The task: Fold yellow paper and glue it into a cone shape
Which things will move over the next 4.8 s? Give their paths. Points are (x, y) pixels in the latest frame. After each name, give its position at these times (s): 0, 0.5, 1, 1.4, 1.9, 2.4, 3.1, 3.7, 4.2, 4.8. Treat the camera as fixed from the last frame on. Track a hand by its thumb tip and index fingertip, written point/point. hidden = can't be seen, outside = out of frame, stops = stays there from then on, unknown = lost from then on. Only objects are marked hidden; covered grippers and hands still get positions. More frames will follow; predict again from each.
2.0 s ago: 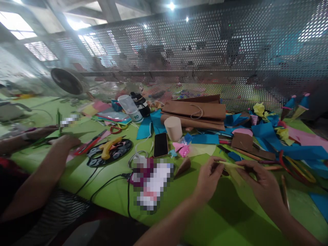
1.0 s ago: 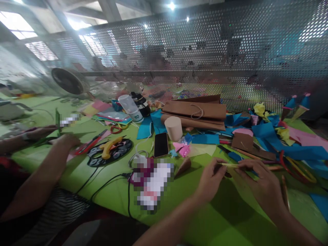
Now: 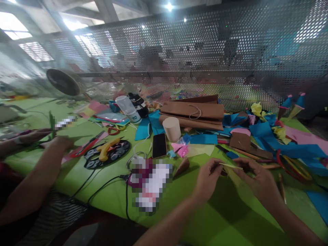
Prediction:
folded yellow paper triangle: (229, 167) (232, 174) (229, 165) (229, 169) (228, 167) (230, 174) (230, 169) (230, 171) (228, 167) (234, 168)
layered folded yellow paper: (235, 175) (238, 182) (232, 171) (232, 173) (230, 171) hidden hidden (235, 177) hidden hidden
left hand: (225, 166)/(224, 166) (226, 172)/(227, 173) (220, 162)/(217, 173) (226, 168)/(221, 177) (222, 164)/(218, 174) (228, 176)/(225, 182) (226, 169)/(224, 171) (234, 175)/(233, 175) (225, 170)/(224, 176) (229, 176)/(228, 182)
right hand: (235, 168)/(235, 163) (233, 171)/(234, 174) (234, 170)/(238, 175) (234, 173)/(238, 179) (235, 170)/(243, 181) (233, 172)/(232, 174) (238, 168)/(238, 171) (236, 167)/(237, 171) (231, 171)/(233, 171) (236, 166)/(237, 168)

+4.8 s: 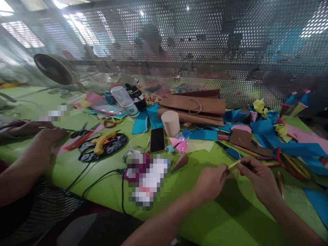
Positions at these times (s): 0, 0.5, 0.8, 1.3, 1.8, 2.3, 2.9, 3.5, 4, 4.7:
folded yellow paper triangle: (234, 165) (213, 149) (207, 144) (208, 148) (224, 160) (229, 166) (225, 166) (229, 172) (228, 170) (227, 168)
layered folded yellow paper: hidden (214, 152) (209, 146) (212, 149) (227, 161) (236, 168) (245, 189) stops
blue paper sheet: (318, 204) (318, 204) (318, 204) (318, 204) (318, 204) (318, 204) (318, 204) (318, 204) (318, 204) (312, 157)
left hand: (228, 172)/(227, 179) (209, 150)/(205, 159) (208, 146)/(203, 154) (208, 148)/(203, 157) (223, 161)/(219, 168) (233, 171)/(230, 175) (229, 168)/(225, 165) (226, 166)/(224, 169) (225, 164)/(222, 169) (224, 162)/(221, 168)
right hand: (236, 163)/(237, 165) (222, 176)/(216, 163) outside/(232, 217) (226, 228)/(215, 194) unknown

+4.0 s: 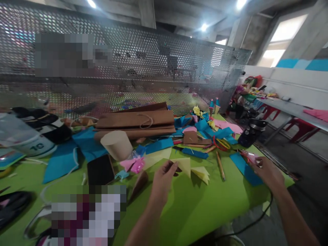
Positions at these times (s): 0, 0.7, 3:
folded yellow paper triangle: (183, 166) (181, 165) (177, 157)
pink hot glue gun: (251, 159) hidden (196, 162)
blue paper sheet: (245, 170) (225, 136) (204, 132)
right hand: (252, 160)/(256, 159) (236, 151)/(233, 150) (197, 172)/(195, 166)

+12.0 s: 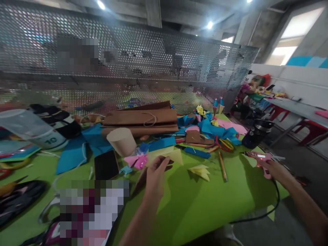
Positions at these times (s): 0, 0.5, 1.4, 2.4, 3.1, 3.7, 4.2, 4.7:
folded yellow paper triangle: (175, 156) (175, 157) (178, 159) (181, 160) (181, 160) (182, 160) (183, 159) (185, 161)
layered folded yellow paper: (200, 172) (200, 172) (196, 165) (187, 162) stops
left hand: (172, 157)/(169, 160) (171, 157)/(171, 160) (174, 159)/(174, 162) (180, 162)/(183, 161) (179, 162)/(183, 160) (181, 163)/(183, 161) (180, 159)/(182, 162) (180, 159)/(183, 162)

